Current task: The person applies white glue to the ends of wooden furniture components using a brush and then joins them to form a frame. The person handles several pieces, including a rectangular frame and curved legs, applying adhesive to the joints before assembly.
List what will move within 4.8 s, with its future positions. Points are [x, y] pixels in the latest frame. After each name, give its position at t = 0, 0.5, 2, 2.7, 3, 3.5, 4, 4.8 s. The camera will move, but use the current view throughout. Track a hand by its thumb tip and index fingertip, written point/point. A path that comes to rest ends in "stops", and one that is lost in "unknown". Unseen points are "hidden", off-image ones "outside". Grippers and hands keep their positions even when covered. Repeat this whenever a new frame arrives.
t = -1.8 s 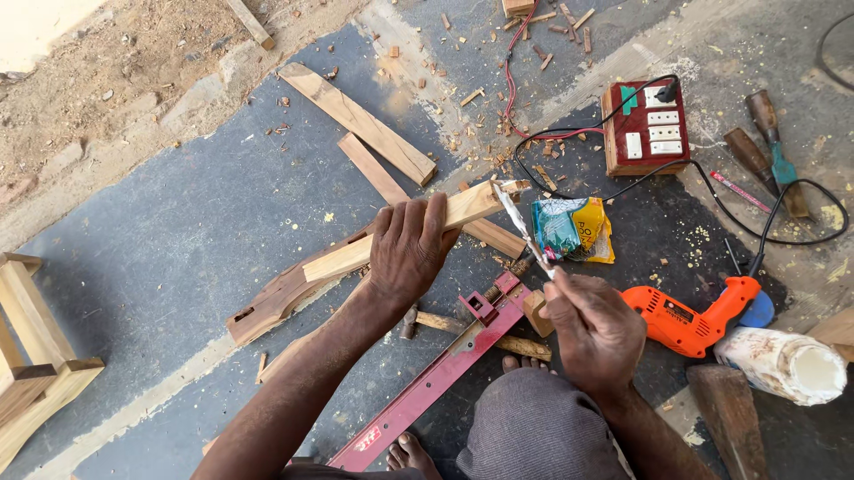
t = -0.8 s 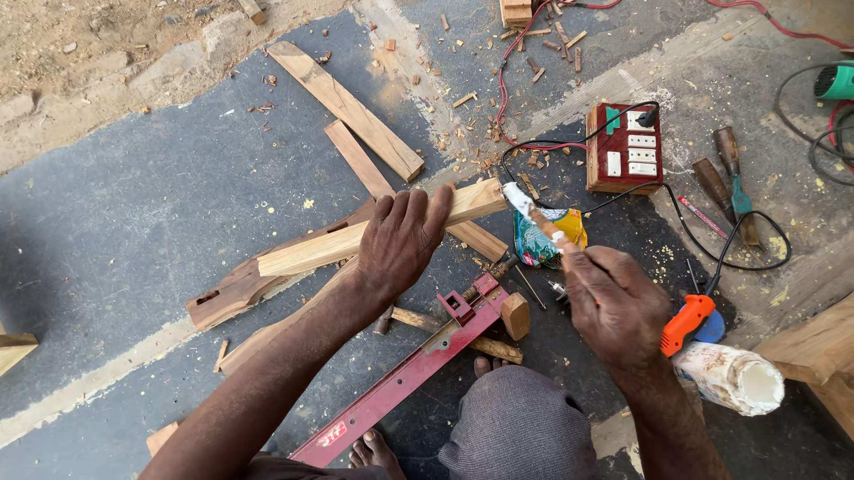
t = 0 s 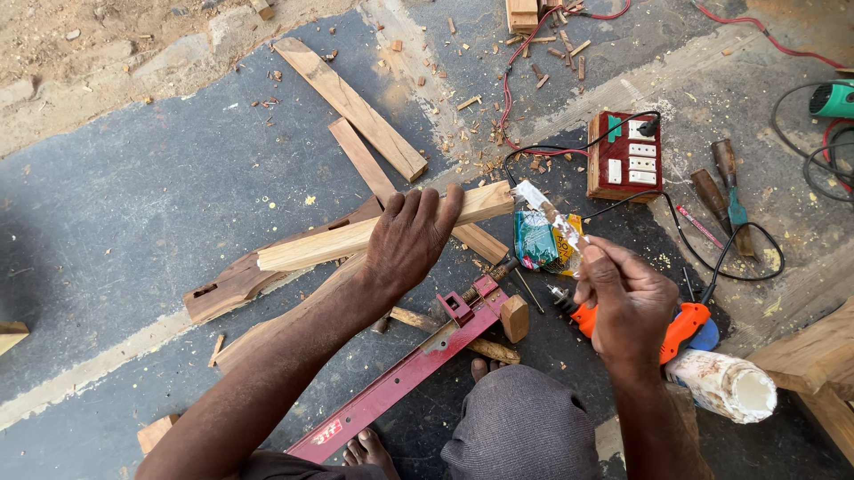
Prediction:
pale wide wooden rail with tenons: [387, 229] [390, 233] [379, 255] [381, 198] [367, 236] [317, 273] [218, 294] [220, 254]
glue applicator stick: [558, 221] [596, 211] outside [742, 443] hidden hidden hidden hidden
left hand: [435, 222]/[455, 188] [444, 241]/[446, 185] [400, 280]/[409, 212] [423, 231]/[447, 254] [373, 253]/[383, 254] [186, 252]/[223, 230] [127, 362]/[153, 324] [164, 372]/[179, 359]
right hand: [594, 252]/[591, 238] [620, 248]/[615, 239] outside [625, 325]/[613, 316] [412, 222]/[376, 229] [347, 276]/[319, 298] [253, 348]/[227, 309] [227, 271]/[232, 242]

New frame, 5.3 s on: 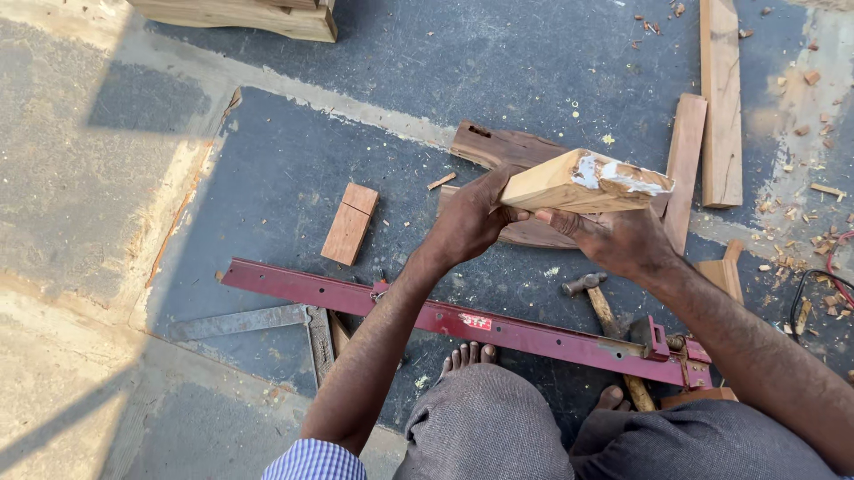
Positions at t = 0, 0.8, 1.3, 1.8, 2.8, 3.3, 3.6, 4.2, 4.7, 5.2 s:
pale wide wooden rail with tenons: [567, 187] [544, 209] [478, 150] [467, 153] [471, 173] [473, 181] [472, 181] [446, 182] stops
left hand: [529, 214]/[525, 180] [532, 198]/[533, 165] [473, 185]/[469, 149] [466, 182]/[460, 152] [461, 204]/[457, 176] [462, 212]/[458, 181] [461, 211]/[458, 179] [438, 199]/[424, 178] [668, 260]/[666, 215] [667, 342]/[652, 312]
right hand: [545, 226]/[556, 195] [545, 244]/[553, 185] [473, 177]/[475, 151] [467, 169]/[474, 142] [468, 201]/[470, 177] [475, 218]/[495, 200] [471, 219]/[481, 195] unknown

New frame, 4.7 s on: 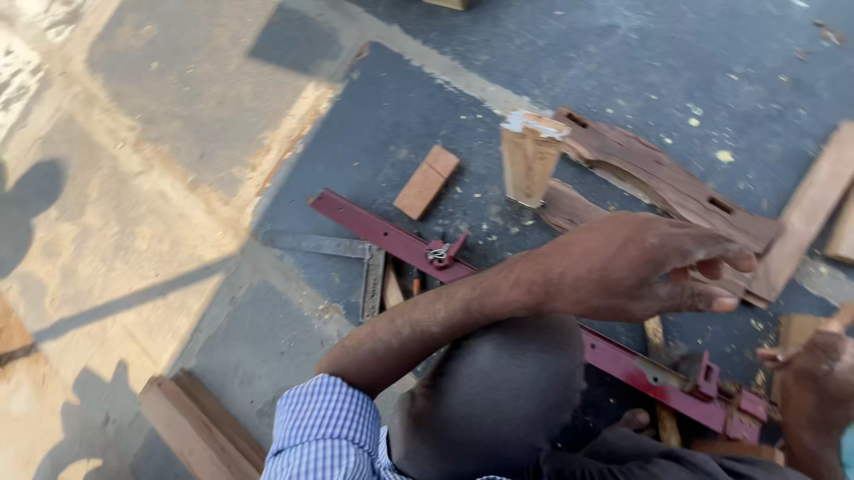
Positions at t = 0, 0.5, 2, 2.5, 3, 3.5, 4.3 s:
reddish-brown flat wooden slat: [805, 213] [805, 213] outside outside outside [845, 383] [813, 389]
left hand: [727, 310]/[747, 262] [710, 407]/[705, 370] outside outside outside outside [846, 357]/outside
right hand: [780, 309]/[786, 343] [830, 384]/[841, 386] [730, 381]/[786, 387] [729, 392]/[790, 400] [759, 428]/[809, 433] outside outside

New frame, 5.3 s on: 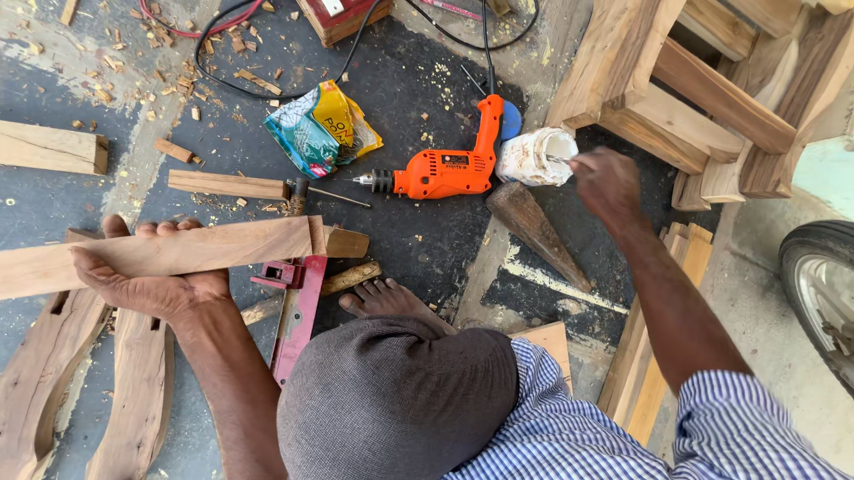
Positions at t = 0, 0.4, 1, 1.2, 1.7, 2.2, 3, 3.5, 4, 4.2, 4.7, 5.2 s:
glue applicator stick: [571, 163] [594, 191] [344, 180] [337, 189] [339, 194] [330, 189] [316, 173] [293, 187] [304, 179] [303, 143] [298, 145] [321, 167]
reddish-brown flat wooden slat: [160, 253] [150, 239] [35, 262] [35, 261] [43, 256] [54, 255] [126, 230] [139, 216] [115, 224] [86, 248] [73, 256] [16, 273]
left hand: [70, 257]/[109, 227] [80, 240]/[118, 208] outside outside outside/[9, 211] outside/[18, 210] [24, 254]/[58, 215] [29, 254]/[71, 208] [8, 257]/[76, 214] outside/[60, 236] outside/[70, 243] outside
right hand: [578, 160]/[576, 159] [609, 201]/[597, 201] [382, 186]/[367, 171] [384, 201]/[370, 186] [385, 208]/[370, 192] [374, 199]/[362, 191] [369, 198]/[353, 177] [327, 212]/[316, 185] [336, 203]/[325, 183] [340, 173]/[328, 153] [338, 175]/[322, 158] [364, 183]/[347, 164]

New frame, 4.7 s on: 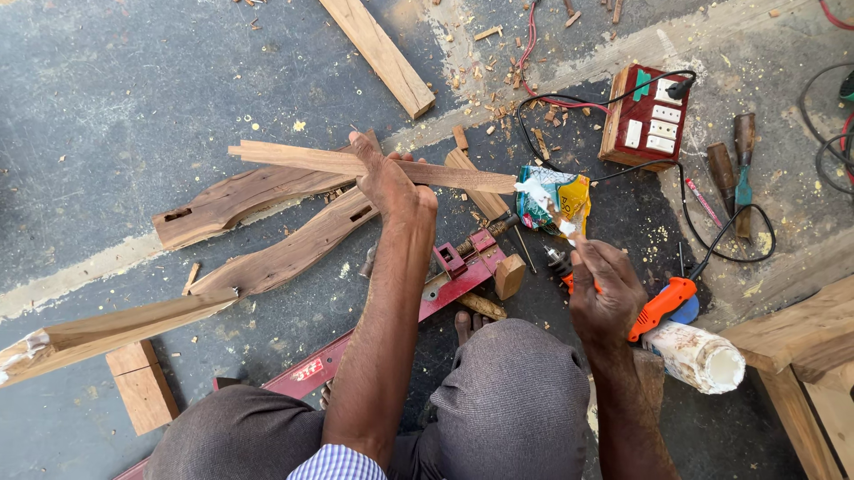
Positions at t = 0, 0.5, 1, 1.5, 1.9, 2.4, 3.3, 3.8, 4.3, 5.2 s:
glue applicator stick: [558, 217] [551, 240] [538, 250] [563, 252] [509, 233] [517, 235] [516, 268] [732, 408] [725, 454] [506, 284]
reddish-brown flat wooden slat: [376, 167] [369, 154] [349, 149] [353, 148] [353, 175] [364, 158] [330, 141] [343, 191] [343, 196] [347, 162]
left hand: [354, 140]/[375, 159] [316, 131]/[361, 123] [303, 149]/[363, 139] [316, 144]/[360, 133] [304, 159]/[334, 132] [301, 147]/[339, 103] [282, 139]/[318, 85] [275, 157]/[323, 157] [274, 155]/[315, 141] [293, 144]/[326, 105]
right hand: [571, 254]/[576, 237] [579, 273]/[576, 253] [567, 283]/[569, 269] [588, 286]/[587, 268] [527, 273]/[522, 252] [516, 283]/[523, 258] [550, 300]/[545, 280] [751, 426]/[750, 424] outside [535, 306]/[536, 288]

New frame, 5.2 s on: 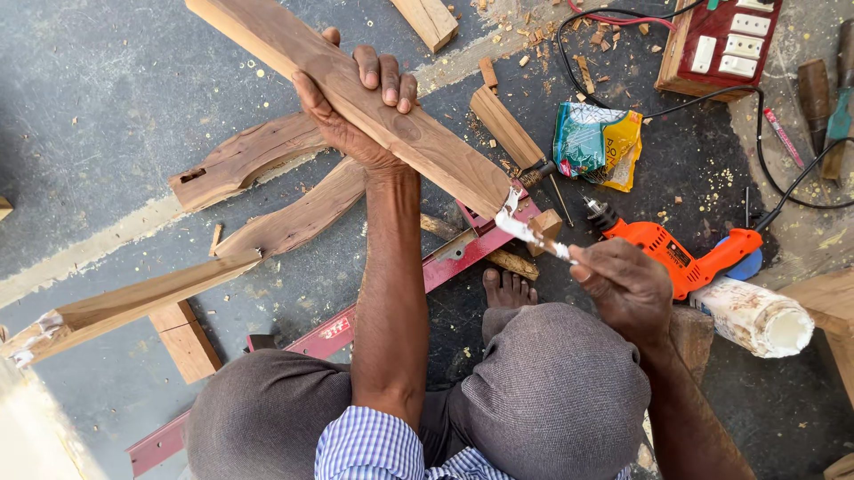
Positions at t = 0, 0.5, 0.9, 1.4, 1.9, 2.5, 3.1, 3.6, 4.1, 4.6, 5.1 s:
glue applicator stick: [544, 243] [551, 235] [544, 242] [554, 223] [754, 268] [788, 358] [740, 387] [732, 405] [622, 220] [603, 232] [609, 229]
reddish-brown flat wooden slat: [360, 104] [366, 103] [364, 98] [368, 99] [346, 73] [514, 72] [436, 156] [414, 170] [403, 159] stops
left hand: [297, 85]/[330, 34] [304, 82]/[341, 32] [307, 82]/[342, 34] [312, 80]/[349, 32] [327, 61]/[360, 36] [515, 131]/[487, 75] [446, 191]/[411, 159] [452, 211]/[433, 159] [452, 204]/[464, 163] [449, 207]/[471, 164] [447, 212]/[477, 162]
right hand: [577, 268]/[579, 247] [575, 261]/[580, 244] [571, 271]/[575, 251] [576, 253]/[580, 238] [782, 300]/[776, 306] [799, 365]/[792, 364] [743, 413]/[741, 406] [743, 433]/[732, 427] [653, 247]/[649, 226] [635, 252]/[638, 238] [634, 250]/[637, 239]

